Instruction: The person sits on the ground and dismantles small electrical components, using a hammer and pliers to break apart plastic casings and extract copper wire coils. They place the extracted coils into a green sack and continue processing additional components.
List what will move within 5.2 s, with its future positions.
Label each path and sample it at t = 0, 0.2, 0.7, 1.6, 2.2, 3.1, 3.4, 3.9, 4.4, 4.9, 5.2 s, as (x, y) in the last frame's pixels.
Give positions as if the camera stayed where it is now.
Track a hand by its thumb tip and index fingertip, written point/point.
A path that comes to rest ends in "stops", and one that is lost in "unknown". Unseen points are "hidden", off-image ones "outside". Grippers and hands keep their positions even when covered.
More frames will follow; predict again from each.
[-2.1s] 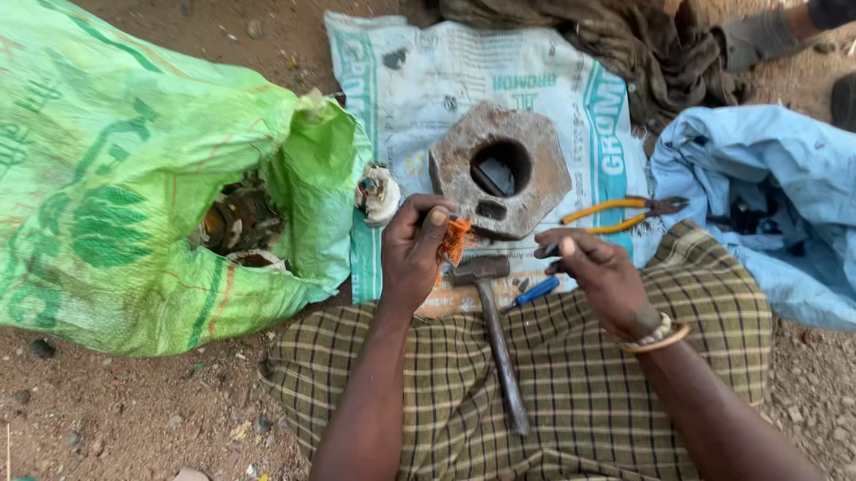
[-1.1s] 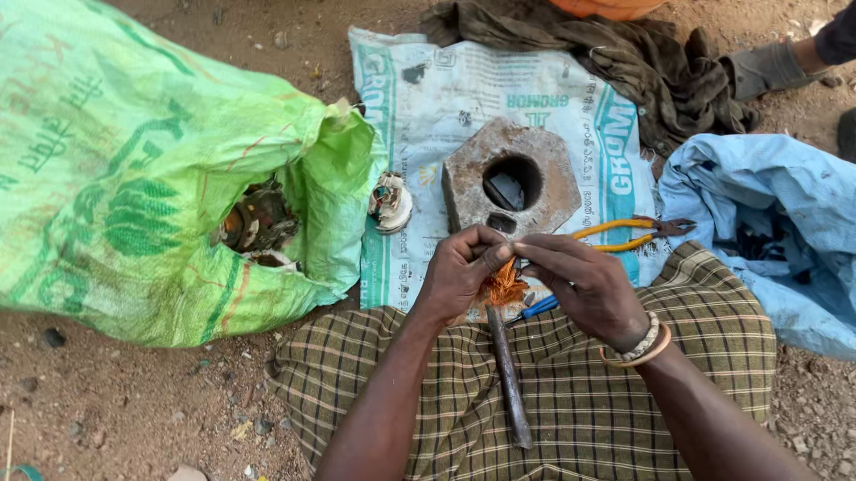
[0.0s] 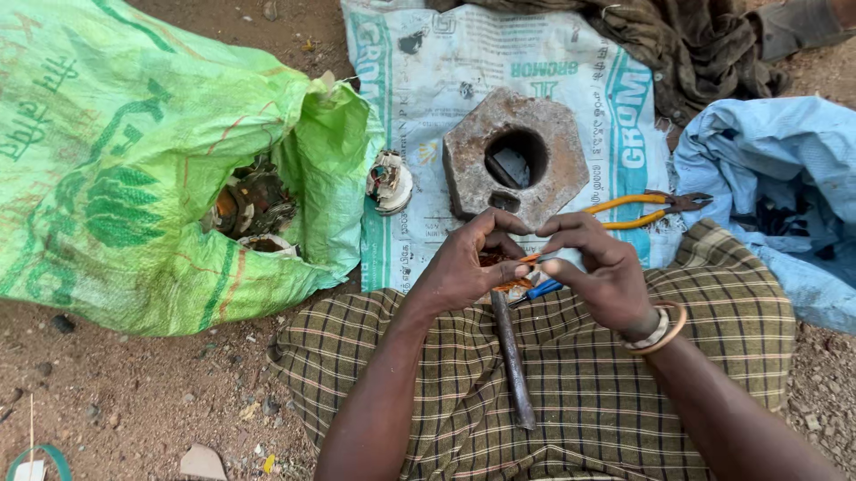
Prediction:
copper wire bundle: (512, 273) (503, 263) (508, 255) (517, 260) (518, 253) (523, 256) (532, 260) (505, 266) (478, 272) (507, 283) (522, 262)
left hand: (525, 273)/(521, 238) (517, 256)/(519, 234) (500, 225)/(492, 190) (528, 253)/(530, 230) (535, 267)/(531, 238) (529, 264)/(528, 241) (527, 257)/(524, 248) (539, 243)/(536, 241) (442, 219)/(462, 231) (436, 203)/(451, 213) (518, 282)/(509, 230)
right hand: (543, 266)/(543, 248) (631, 244)/(619, 227) (665, 242)/(664, 193) (548, 254)/(546, 240) (551, 254)/(552, 231) (548, 259)/(560, 248) (543, 269)/(551, 251) (548, 261)/(554, 225) (754, 223)/(789, 198) (559, 254)/(500, 229) (536, 259)/(531, 236)

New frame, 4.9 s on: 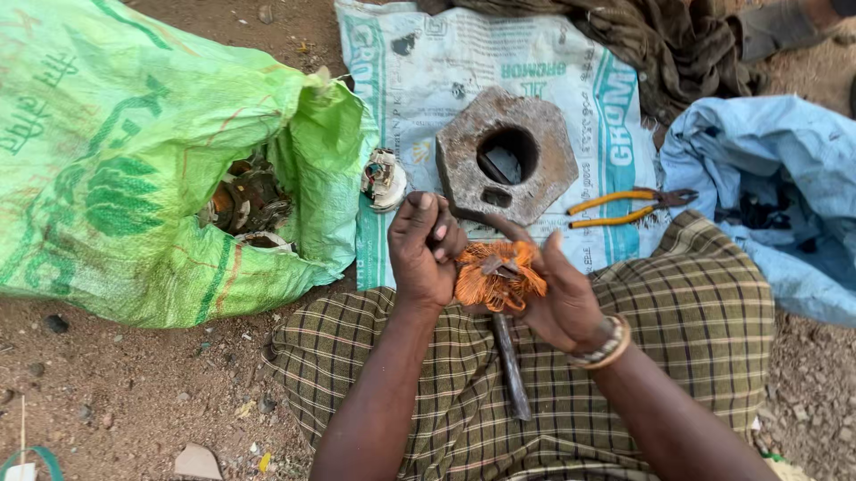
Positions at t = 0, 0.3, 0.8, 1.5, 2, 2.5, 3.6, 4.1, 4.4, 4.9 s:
copper wire bundle: (498, 275) (512, 256) (545, 251) (562, 277) (558, 257) hidden hidden hidden hidden hidden
broken white plastic casing: (383, 179) (383, 179) (383, 179) (383, 179) (383, 179) (383, 179) (382, 191) (411, 171) (410, 156) (428, 192)
short red wire: hidden hidden hidden hidden hidden hidden hidden (412, 194) (415, 170) (432, 202)
left hand: (427, 199)/(441, 208) (509, 273)/(498, 224) (528, 261)/(517, 245) (556, 263)/(556, 246) (521, 292)/(534, 235) (374, 219)/(367, 201) (380, 192)/(360, 152) (383, 162)/(411, 165) (380, 146)/(413, 153) (401, 194)/(432, 183)
right hand: (547, 245)/(489, 224) (525, 253)/(520, 230) (557, 249)/(552, 230) (580, 234)/(539, 223) (581, 229)/(553, 238) outside (551, 296)/(546, 285) outside/(406, 453) outside (469, 341)/(463, 311)

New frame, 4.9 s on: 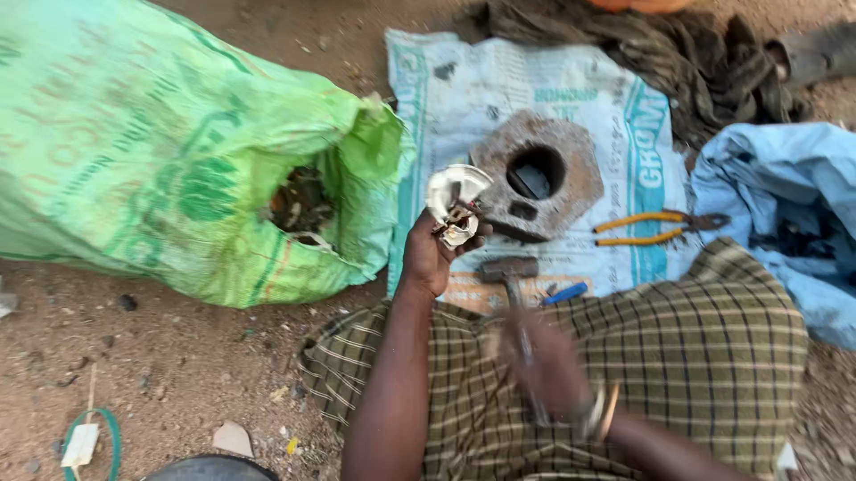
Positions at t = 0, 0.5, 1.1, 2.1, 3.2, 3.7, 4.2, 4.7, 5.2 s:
broken white plastic casing: (457, 204) (445, 206) (441, 200) (472, 239) (429, 220) (462, 206) (520, 225) (532, 245) (542, 269)
short red wire: (460, 214) (485, 236) (450, 252) (471, 289) (522, 278) hidden hidden hidden hidden
left hand: (433, 204)/(461, 197) (432, 208)/(449, 194) (420, 200)/(435, 183) (464, 205)/(465, 205) (403, 208)/(416, 203) (428, 201)/(439, 184) (472, 216)/(479, 195) (507, 241)/(518, 228) (525, 246)/(529, 249)
right hand: (482, 337)/(478, 309) (497, 249)/(498, 239) (451, 272)/(455, 257) (469, 327)/(471, 256) (545, 287)/(528, 276) (512, 148)/(576, 48) (527, 246)/(547, 203) (518, 283)/(545, 228) (534, 305)/(538, 249)

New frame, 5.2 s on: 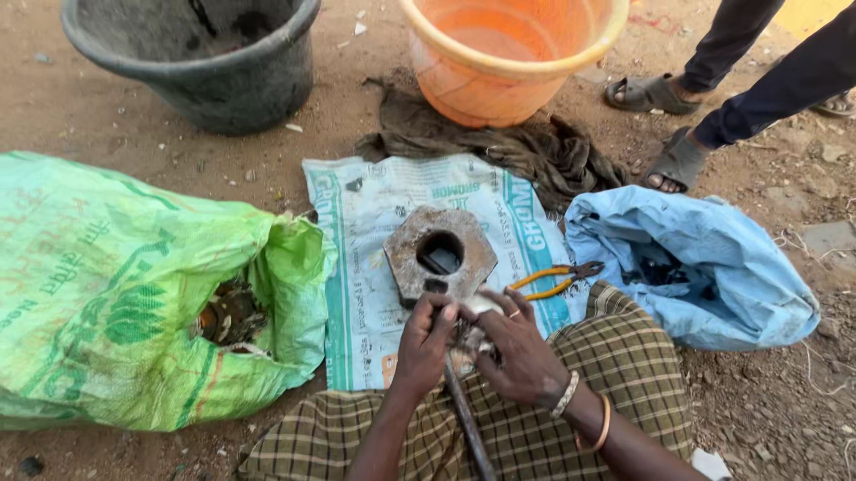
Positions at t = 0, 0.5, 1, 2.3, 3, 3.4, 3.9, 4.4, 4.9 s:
broken white plastic casing: (473, 325) (498, 343) (501, 341) (495, 345) (493, 346) (494, 347) (501, 327) (503, 334) (486, 341)
left hand: (452, 307)/(457, 309) (378, 321)/(379, 322) (481, 323)/(487, 318) (483, 327)/(484, 331) (448, 321)/(458, 330) (445, 344)/(450, 354) (329, 294)/(338, 279) (126, 66)/(138, 74) (487, 340)/(481, 316)
right hand: (473, 358)/(463, 307) (476, 355)/(490, 333) (481, 357)/(496, 334) (475, 367)/(488, 342) (473, 369)/(482, 345) (480, 377)/(492, 353) (486, 344)/(496, 326) (488, 347)/(497, 323) (477, 373)/(485, 322)

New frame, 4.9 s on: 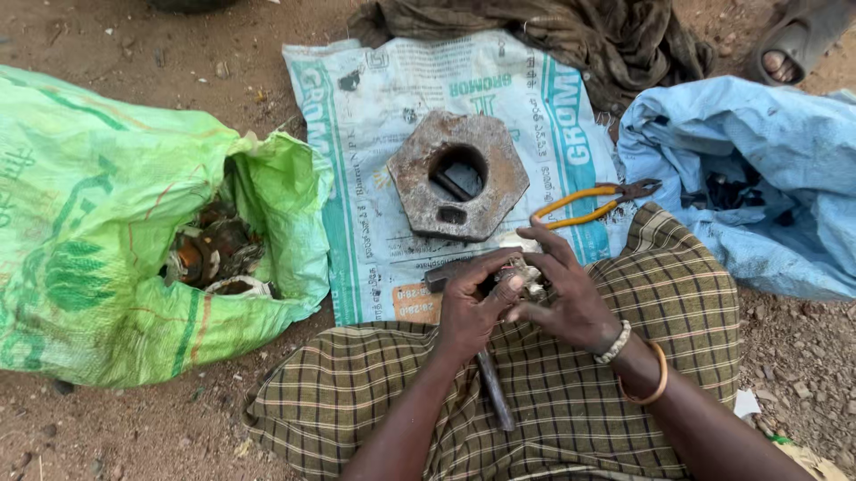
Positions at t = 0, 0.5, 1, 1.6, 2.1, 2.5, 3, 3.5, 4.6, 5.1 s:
broken white plastic casing: (519, 278) (475, 263) (478, 231) (384, 212) (394, 221) (430, 214) (489, 260) (513, 286) hidden hidden
left hand: (521, 279)/(515, 248) (509, 283)/(498, 257) (494, 284)/(502, 265) (415, 236)/(394, 217) (374, 224)/(378, 213) (391, 223)/(397, 204) (460, 274)/(456, 232) (463, 290)/(456, 234) (414, 235)/(406, 223) (310, 221)/(311, 220)
right hand: (506, 312)/(519, 255) (530, 276)/(530, 260) (531, 280)/(528, 283) (476, 268)/(470, 261) outside (457, 249)/(461, 192) (490, 297)/(505, 262) (521, 295)/(532, 240) unknown

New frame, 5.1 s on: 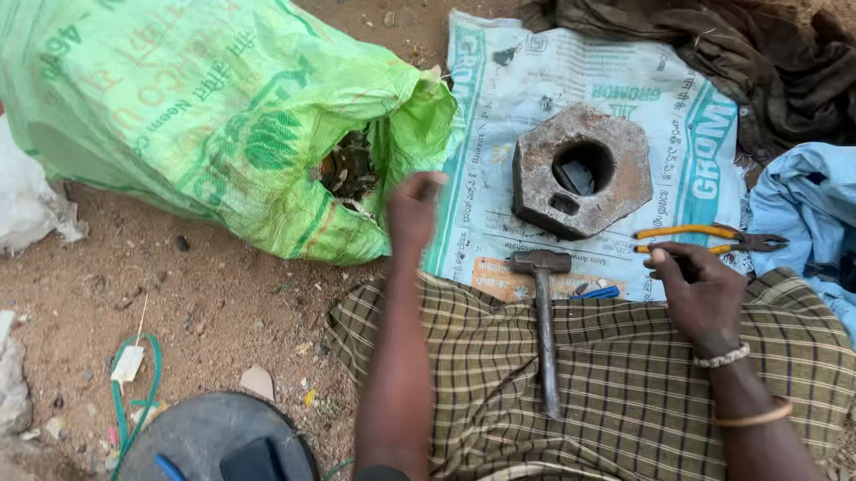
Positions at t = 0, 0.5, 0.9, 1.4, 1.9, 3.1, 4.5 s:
small motor with white plastic housing: hidden hidden hidden hidden (552, 195) (624, 243) (450, 210)
thin pale strip: hidden hidden hidden hidden hidden (498, 187) (529, 211)
left hand: (440, 175)/(438, 176) (393, 111)/(382, 116) (454, 107)/(439, 103) (472, 111)/(450, 85) (535, 204)/(533, 168) (481, 195)/(493, 160) (521, 194)/(528, 218)
right hand: (651, 252)/(653, 244) (645, 272)/(651, 261) (626, 267)/(630, 261) (605, 263)/(608, 262) (615, 232)/(613, 210) (649, 236)/(621, 218) (568, 203)/(568, 195)

